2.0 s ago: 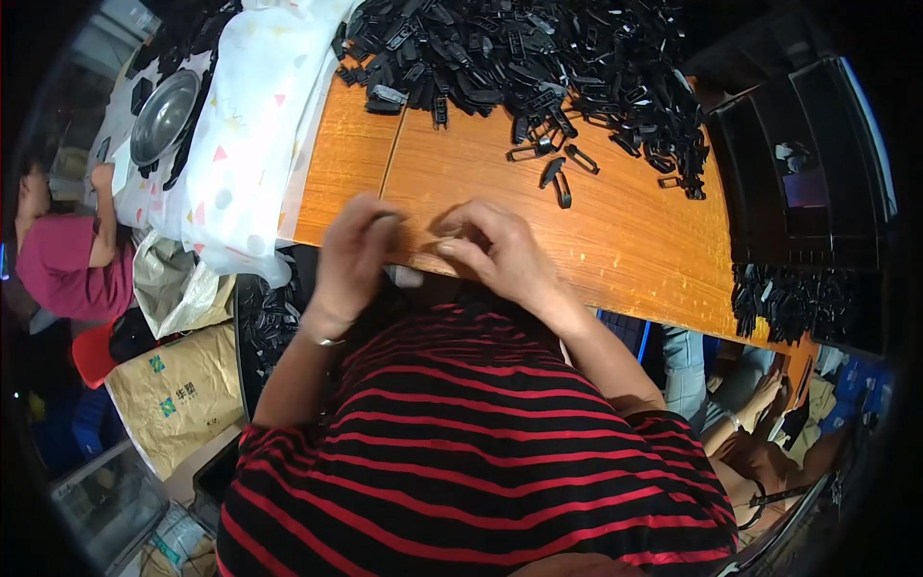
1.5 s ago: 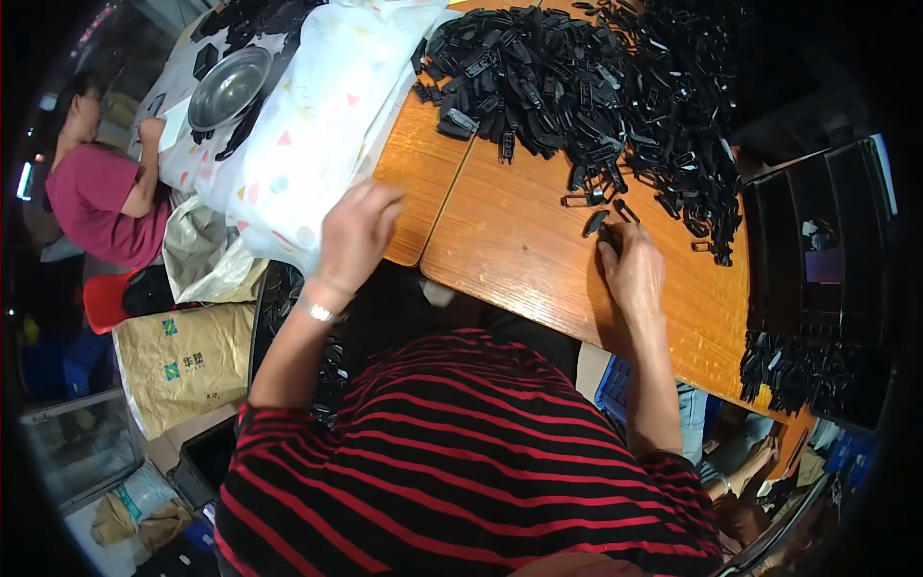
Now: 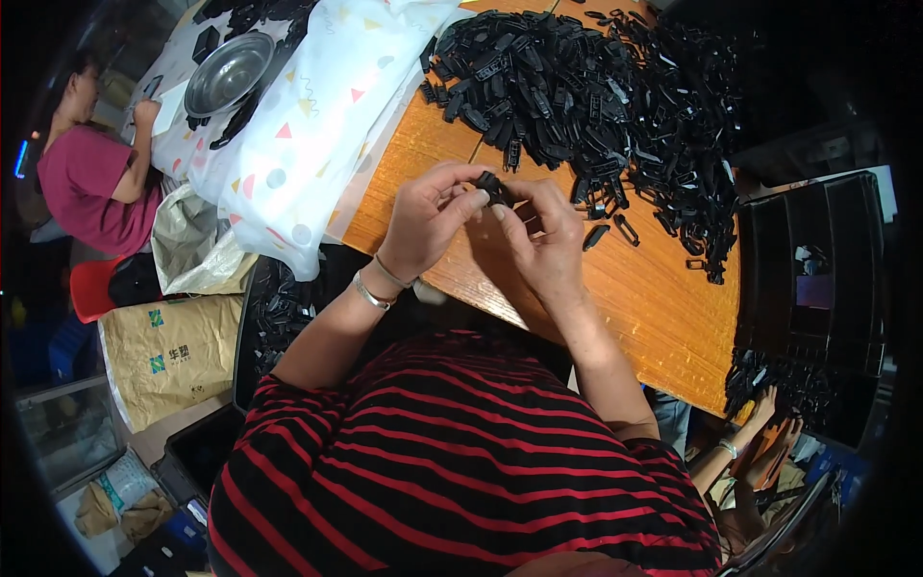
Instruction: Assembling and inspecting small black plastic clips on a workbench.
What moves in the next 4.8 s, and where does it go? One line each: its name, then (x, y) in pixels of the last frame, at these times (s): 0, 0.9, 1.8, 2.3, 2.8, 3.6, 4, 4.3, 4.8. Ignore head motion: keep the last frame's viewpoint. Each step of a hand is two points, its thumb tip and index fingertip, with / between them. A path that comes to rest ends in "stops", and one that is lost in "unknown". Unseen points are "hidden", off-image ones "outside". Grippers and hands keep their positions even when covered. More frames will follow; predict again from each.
black clip body: (512, 154) (512, 154) (524, 181) (530, 185) (522, 213) hidden hidden hidden hidden
black clip frame: (594, 237) hidden (562, 206) (540, 194) (525, 221) hidden hidden hidden hidden
black clip body: hidden hidden hidden hidden hidden hidden (556, 154) (547, 172) (541, 179)
black clip frame: hidden hidden hidden hidden hidden hidden (589, 201) (588, 210) (564, 188)
left hand: (482, 199)/(489, 177) (322, 254)/(320, 245) (516, 183)/(520, 171) (517, 193)/(522, 177) (517, 211)/(525, 210) (310, 266)/(307, 252) (551, 158)/(549, 143) (544, 173)/(543, 159) (538, 187)/(542, 166)
right hand: (500, 208)/(507, 187) (575, 243)/(575, 227) (557, 218)/(565, 201) (536, 205)/(544, 188) (508, 229)/(537, 195) (574, 209)/(591, 197) (587, 210)/(600, 200) (585, 213)/(599, 203) (560, 201)/(568, 187)

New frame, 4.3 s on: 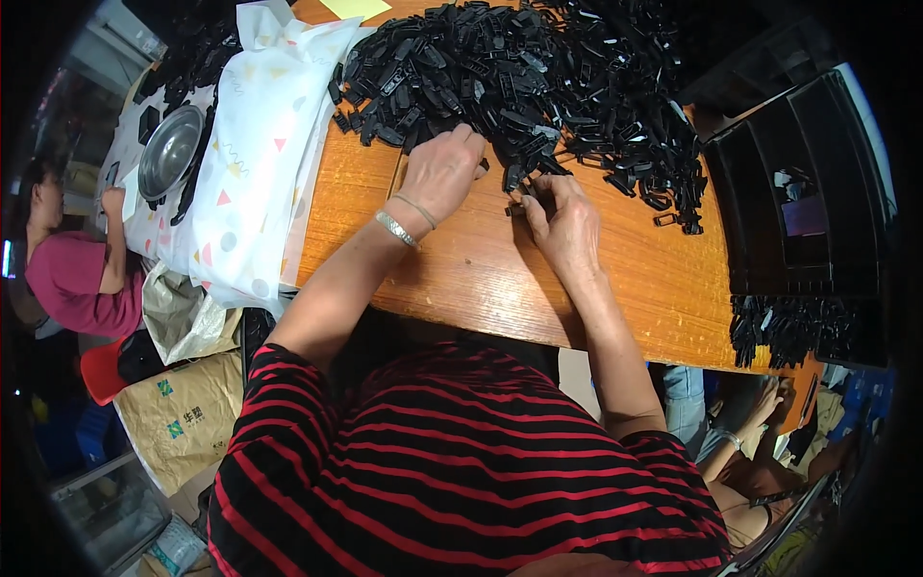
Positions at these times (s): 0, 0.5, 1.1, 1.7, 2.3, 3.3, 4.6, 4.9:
black clip body: (480, 164) (470, 176) (463, 197) (395, 276) hidden hidden hidden hidden
black clip frame: (531, 192) (494, 179) (474, 205) (401, 279) hidden hidden hidden hidden
black clip frame: (516, 209) (516, 209) (516, 209) (516, 209) (509, 211) (483, 199) hidden hidden
left hand: (478, 166)/(472, 153) (467, 185)/(469, 161) (467, 211)/(470, 185) (394, 255)/(402, 263) (452, 190)/(451, 176) (466, 202)/(469, 181) (285, 302)/(283, 289) (400, 192)/(392, 176)
right hand: (528, 197)/(541, 182) (493, 193)/(499, 176) (471, 217)/(478, 194) (416, 281)/(416, 250) (515, 226)/(509, 205) (489, 208)/(494, 189) (535, 213)/(536, 197) (568, 212)/(569, 191)

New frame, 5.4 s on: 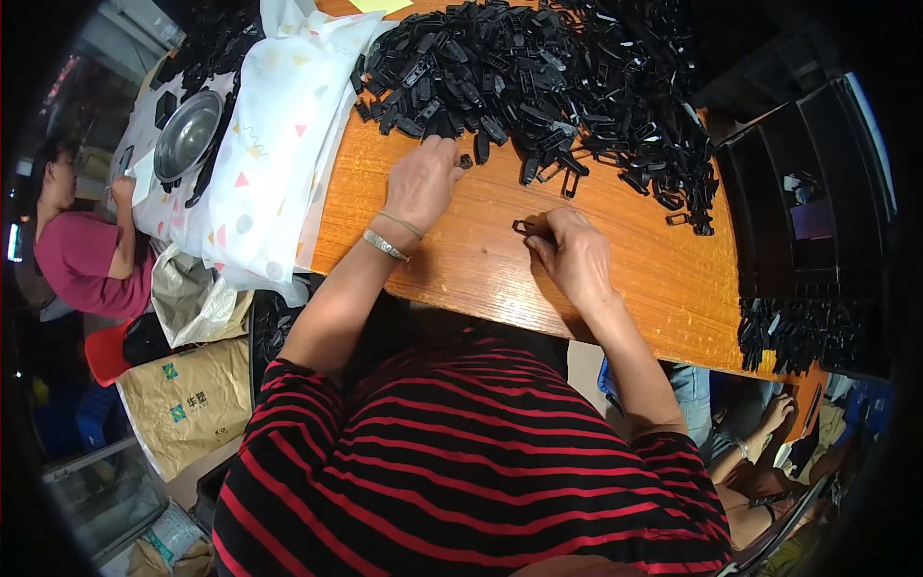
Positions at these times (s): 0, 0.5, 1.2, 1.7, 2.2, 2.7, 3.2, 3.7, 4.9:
black clip body: (460, 160) (488, 180) (482, 207) (407, 255) hidden hidden hidden hidden hidden
black clip frame: (528, 228) (504, 185) (491, 215) (414, 258) hidden hidden hidden hidden hidden
black clip body: hidden hidden (528, 169) (528, 169) (528, 169) (538, 173) (528, 191) (528, 187) (491, 239)
black clip frame: (570, 183) (570, 183) (570, 183) (570, 183) (568, 177) (579, 206) (567, 203) (543, 195) (499, 242)
left hand: (456, 166)/(451, 152) (485, 192)/(486, 173) (480, 207)/(489, 189) (405, 225)/(420, 241) (487, 175)/(475, 169) (533, 177)/(519, 171) (522, 189)/(525, 179) (520, 197)/(526, 178) (490, 238)/(500, 231)
right hand: (538, 231)/(545, 216) (503, 196)/(511, 176) (479, 224)/(503, 195) (441, 256)/(442, 222) (555, 185)/(576, 183) (585, 204)/(590, 199) (567, 214)/(575, 199) (536, 205)/(544, 188) (477, 252)/(486, 206)

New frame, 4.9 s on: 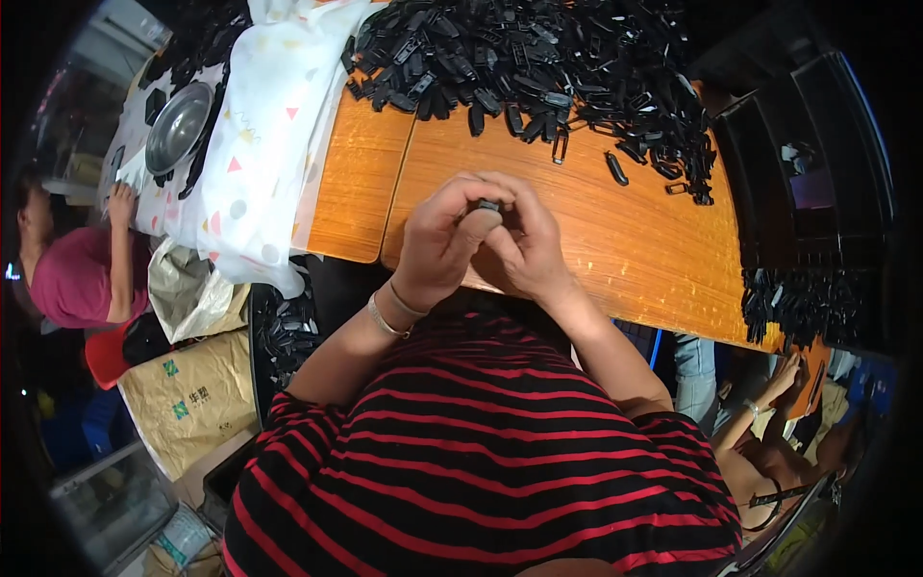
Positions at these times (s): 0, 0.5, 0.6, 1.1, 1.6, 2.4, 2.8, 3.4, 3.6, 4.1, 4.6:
black clip frame: (616, 169) (614, 170) (612, 168) (548, 196) (539, 170) (509, 169) (498, 203) hidden hidden hidden hidden
black clip body: hidden hidden hidden (475, 113) (489, 150) (496, 161) (490, 200) hidden hidden hidden hidden
black clip body: hidden hidden hidden hidden (484, 113) (484, 113) (484, 113) (484, 113) (483, 112) (489, 126) (502, 152)
black clip frame: (560, 147) (560, 147) (560, 147) (560, 147) (560, 147) (560, 147) (560, 147) (558, 152) (554, 152) (540, 195) (524, 165)
left hand: (486, 208)/(495, 201) (324, 242)/(315, 240) (377, 189)/(374, 180) (476, 122)/(460, 119) (491, 157)/(489, 143) (494, 176)/(498, 154) (483, 175)/(500, 190) (351, 210)/(354, 194) (467, 136)/(470, 126) (484, 131)/(481, 117) (500, 157)/(500, 145)
right hand: (473, 224)/(479, 178) (613, 178)/(627, 164) (611, 177)/(622, 165) (562, 202)/(563, 189) (536, 183)/(543, 169) (507, 183)/(513, 166) (470, 217)/(491, 177) (564, 161)/(558, 145) (567, 154)/(558, 137) (547, 210)/(556, 192) (520, 177)/(530, 173)

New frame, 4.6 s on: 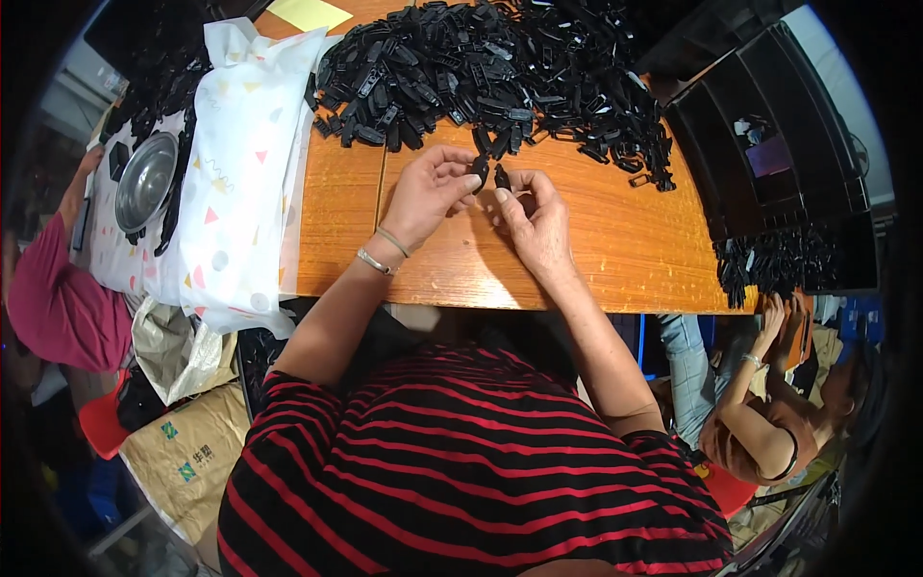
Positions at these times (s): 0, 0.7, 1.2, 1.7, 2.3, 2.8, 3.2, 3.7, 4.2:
black clip body: (479, 170) (486, 174) (469, 205) (342, 278) hidden hidden hidden hidden hidden
black clip frame: (503, 180) (503, 182) (479, 209) hidden hidden hidden hidden hidden hidden
black clip body: hidden hidden hidden hidden (421, 208) (392, 284) (384, 280) (403, 278) (417, 249)
black clip frame: hidden hidden hidden hidden hidden hidden (521, 142) (523, 187) (503, 195)
black clip body: hidden hidden hidden hidden hidden (525, 174) (511, 213) stops
black clip body: hidden hidden hidden hidden (415, 159) (395, 177) stops
left hand: (476, 175)/(475, 164) (483, 186)/(481, 168) (461, 200)/(471, 192) (342, 261)/(348, 274) (397, 212)/(399, 198) (383, 193)/(386, 183) (366, 276)/(377, 253) (392, 277)/(394, 258) (426, 250)/(424, 245)
right hand: (498, 192)/(506, 187) (497, 193)/(501, 176) (469, 221)/(482, 190) (458, 193)/(463, 168) (490, 157)/(490, 128) (508, 159)/(503, 143) (534, 146)/(525, 134) (520, 202)/(535, 187) (498, 212)/(500, 184)

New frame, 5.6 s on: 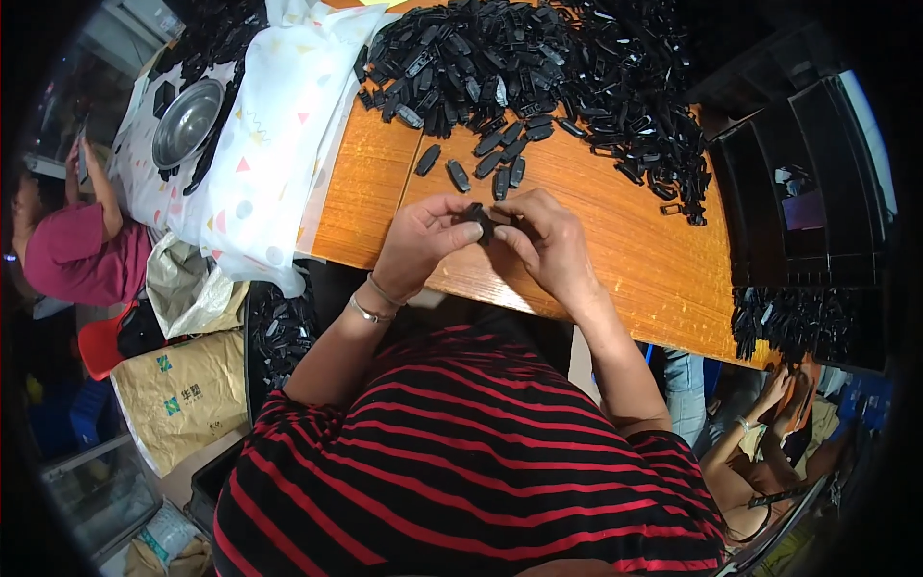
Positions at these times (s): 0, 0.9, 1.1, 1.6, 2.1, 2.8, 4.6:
black clip frame: (498, 218) (484, 222) (477, 237) hidden hidden hidden hidden
black clip body: (529, 211) (529, 211) (529, 211) (529, 211) (540, 221) (512, 213) (522, 237)
black clip frame: hidden hidden hidden hidden (590, 144) (566, 190) (519, 246)
left hand: (475, 227)/(479, 209) (472, 225)/(480, 201) (465, 221)/(482, 219) (358, 273)/(355, 281) (528, 232)/(528, 213) (502, 223)/(495, 210) (512, 230)/(519, 231)
right hand: (504, 225)/(504, 202) (479, 237)/(490, 214) (467, 249)/(487, 210) (471, 248)/(473, 220) (600, 156)/(601, 144) (566, 196)/(572, 185) (499, 249)/(520, 221)

